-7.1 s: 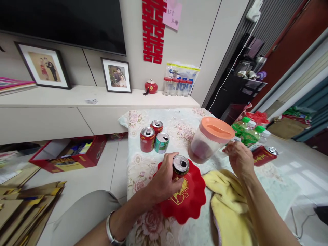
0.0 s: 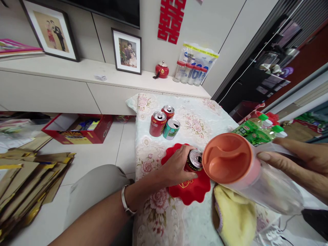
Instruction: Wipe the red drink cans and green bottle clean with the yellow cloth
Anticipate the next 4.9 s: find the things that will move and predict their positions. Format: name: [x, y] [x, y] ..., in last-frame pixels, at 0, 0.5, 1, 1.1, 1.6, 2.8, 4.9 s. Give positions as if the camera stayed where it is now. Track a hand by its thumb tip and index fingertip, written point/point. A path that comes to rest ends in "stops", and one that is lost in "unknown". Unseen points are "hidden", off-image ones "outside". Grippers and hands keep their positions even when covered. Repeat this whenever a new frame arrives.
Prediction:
right hand: [265, 157]/[262, 160] [264, 161]/[255, 157] [264, 161]/[261, 160] [264, 161]/[260, 159] stops

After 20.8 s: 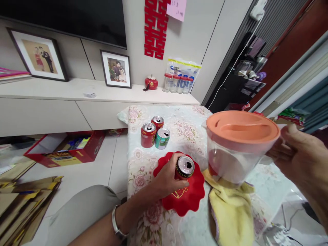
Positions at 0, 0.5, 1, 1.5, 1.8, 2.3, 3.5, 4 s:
red drink can: [183, 172] [183, 172] [183, 171] [182, 171] [183, 171] [190, 174] [197, 181] [196, 182]
clear pitcher with orange lid: hidden [210, 134] [202, 135] stops
yellow cloth: [231, 210] [231, 210] [231, 210] [231, 210] [239, 219] [247, 236] [235, 235] [235, 241]
left hand: [186, 184]/[187, 160] [187, 183]/[188, 161] [187, 187]/[188, 161] [188, 185]/[185, 159] [190, 183]/[185, 160] [201, 183]/[190, 160] [206, 189]/[193, 164] [200, 181]/[193, 165]

